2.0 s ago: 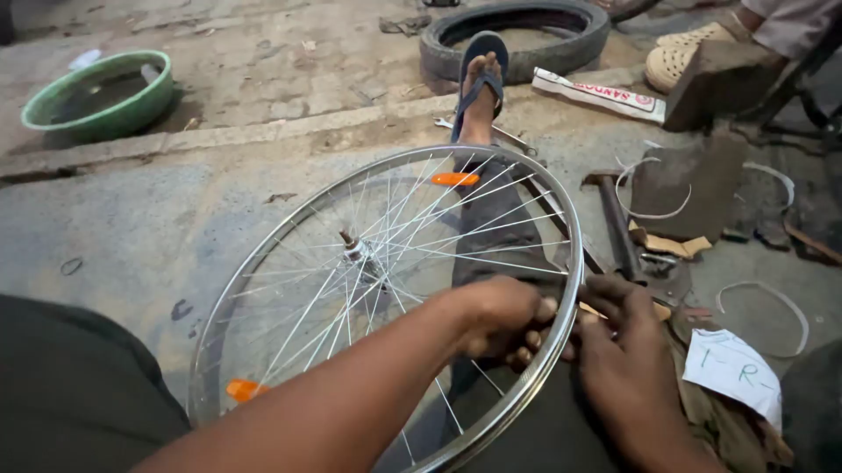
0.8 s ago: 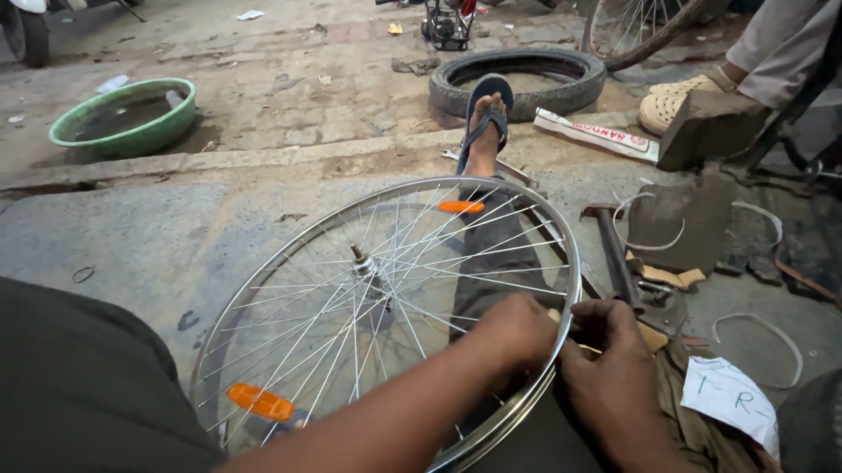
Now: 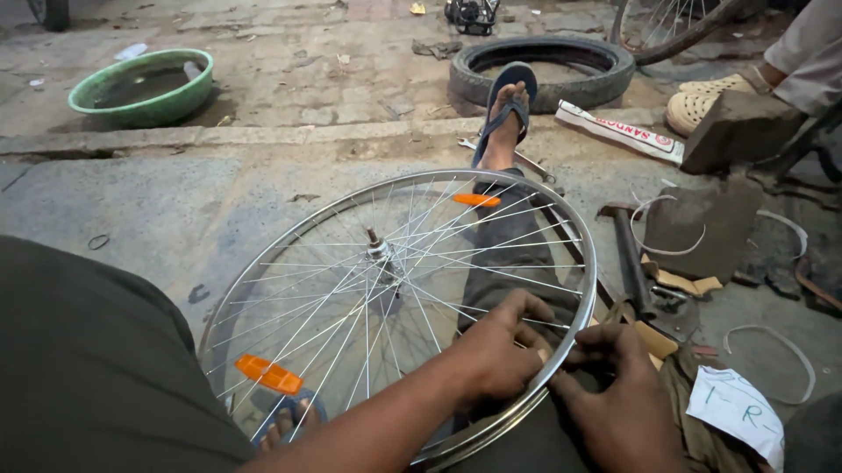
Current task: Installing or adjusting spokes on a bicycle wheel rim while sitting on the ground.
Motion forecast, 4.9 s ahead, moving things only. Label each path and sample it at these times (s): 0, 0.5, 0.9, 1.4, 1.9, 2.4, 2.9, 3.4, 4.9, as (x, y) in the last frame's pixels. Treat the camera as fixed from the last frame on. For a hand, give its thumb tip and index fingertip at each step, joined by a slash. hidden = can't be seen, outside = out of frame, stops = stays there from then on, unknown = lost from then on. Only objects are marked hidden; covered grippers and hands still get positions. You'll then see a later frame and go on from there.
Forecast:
left hand: (543, 360)/(548, 322) (550, 327)/(536, 325) (552, 346)/(538, 316) (555, 339)/(542, 316) (470, 347)/(465, 328) (568, 349)/(573, 345) (571, 347)/(571, 347) (564, 338)/(568, 345) (544, 357)/(543, 334)
right hand: (549, 368)/(586, 345) (547, 367)/(584, 338) (552, 361)/(591, 336) (552, 350)/(592, 330) (554, 356)/(591, 334) (593, 307)/(616, 293) (575, 354)/(604, 331) (575, 352)/(602, 330) (544, 387)/(578, 353)

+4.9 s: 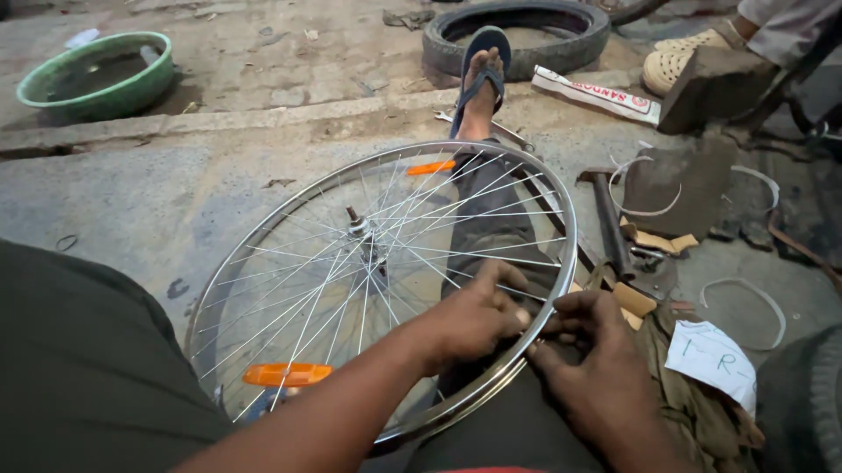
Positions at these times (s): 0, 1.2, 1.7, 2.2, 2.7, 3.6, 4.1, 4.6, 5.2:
silver spoked bicycle wheel: (379, 280) (386, 275) (394, 266) (385, 274) stops
left hand: (530, 318)/(528, 297) (442, 317)/(437, 310) (547, 313)/(546, 293) (545, 311)/(542, 267) (539, 312)/(545, 273) (542, 311)/(541, 278) (540, 296)/(541, 277) (552, 307)/(542, 274) (533, 299)/(536, 280)
right hand: (532, 346)/(562, 311) (543, 327)/(558, 300) (589, 281)/(596, 247) (551, 306)/(590, 278) (544, 309)/(586, 289) (553, 308)/(590, 283) (548, 308)/(585, 284) (569, 303)/(592, 286) (574, 311)/(585, 291)

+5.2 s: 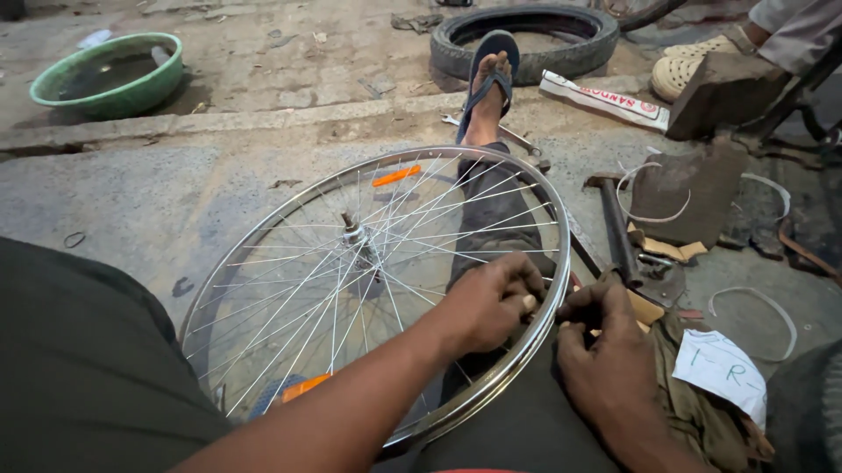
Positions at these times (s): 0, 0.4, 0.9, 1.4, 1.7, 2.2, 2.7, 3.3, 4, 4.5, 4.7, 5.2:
silver spoked bicycle wheel: (374, 284) (371, 282) (371, 284) (374, 285) (386, 285) (411, 284) (400, 283) (392, 286) stops
left hand: (529, 309)/(532, 289) (538, 314)/(536, 286) (536, 321)/(532, 290) (522, 308)/(520, 283) (500, 357)/(509, 337) (582, 279)/(563, 282) (582, 318)/(580, 296) (593, 315)/(570, 289) (584, 299)/(562, 284) (590, 296)/(562, 280) (581, 301)/(552, 269) (580, 299)/(549, 272)
right hand: (571, 323)/(582, 303) (565, 324)/(580, 304) (558, 324)/(580, 304) (555, 328)/(579, 308) (516, 368)/(547, 318) (590, 275)/(643, 257) (582, 326)/(619, 307) (580, 333)/(616, 315) (576, 334)/(608, 314) (580, 333)/(606, 308) (579, 327)/(614, 304) (580, 330)/(615, 305)

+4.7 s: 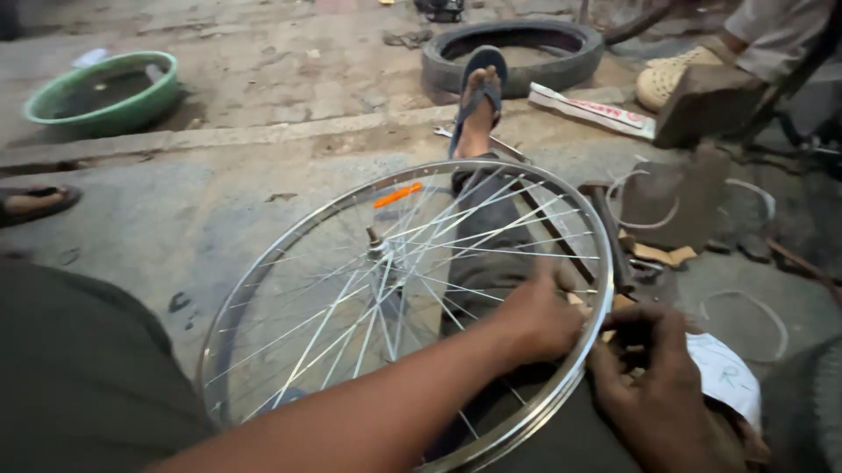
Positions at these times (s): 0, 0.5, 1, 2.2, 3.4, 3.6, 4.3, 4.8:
silver spoked bicycle wheel: (401, 302) (398, 302) (400, 302) (415, 291) (391, 289) stops
left hand: (589, 315)/(558, 283) (588, 313)/(555, 286) (589, 316)/(559, 291) (551, 365)/(552, 345) (544, 333)/(544, 353) (540, 328)/(538, 353) (534, 341)/(540, 349) (536, 333)/(535, 343)
right hand: (589, 341)/(622, 317) (590, 344)/(624, 318) (591, 341)/(625, 320) (566, 364)/(593, 333) (538, 346)/(555, 324) (536, 343)/(553, 324) (534, 339)/(553, 320) (540, 343)/(557, 316)

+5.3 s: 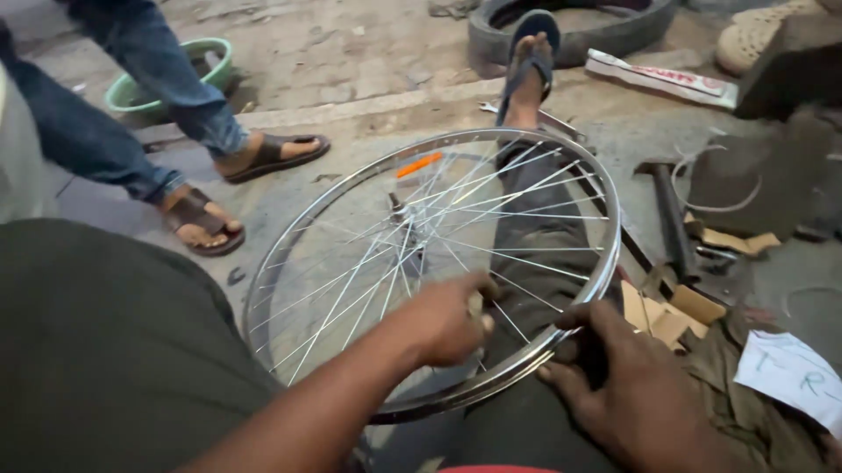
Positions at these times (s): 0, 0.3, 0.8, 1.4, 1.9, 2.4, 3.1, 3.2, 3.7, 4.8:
left hand: (492, 324)/(493, 294) (529, 305)/(523, 297) (648, 295)/(611, 271) (640, 292)/(621, 270) (647, 283)/(602, 256) (641, 282)/(596, 252) (582, 332)/(591, 307) (599, 337)/(598, 308) (593, 339)/(601, 304) (579, 335)/(593, 304)
right hand: (547, 370)/(569, 321) (543, 332)/(583, 273) (627, 302)/(670, 275) (627, 311)/(686, 284) (626, 313)/(674, 288) (622, 310)/(664, 286) (602, 337)/(651, 313) (598, 336)/(650, 320) (600, 344)/(645, 312) (602, 353)/(638, 330)

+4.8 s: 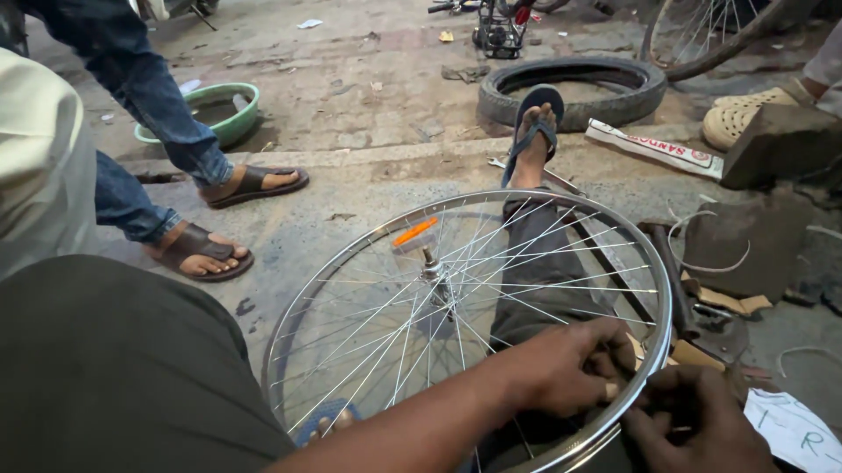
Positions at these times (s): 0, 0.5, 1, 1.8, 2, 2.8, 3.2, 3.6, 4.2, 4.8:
right hand: (625, 413)/(660, 391) (713, 310)/(723, 285) (690, 314)/(685, 310) (630, 419)/(676, 386) (618, 415)/(662, 380) (626, 419)/(666, 391) (620, 402)/(667, 389) (620, 403)/(666, 387) (614, 398)/(661, 382) (612, 395)/(660, 378)

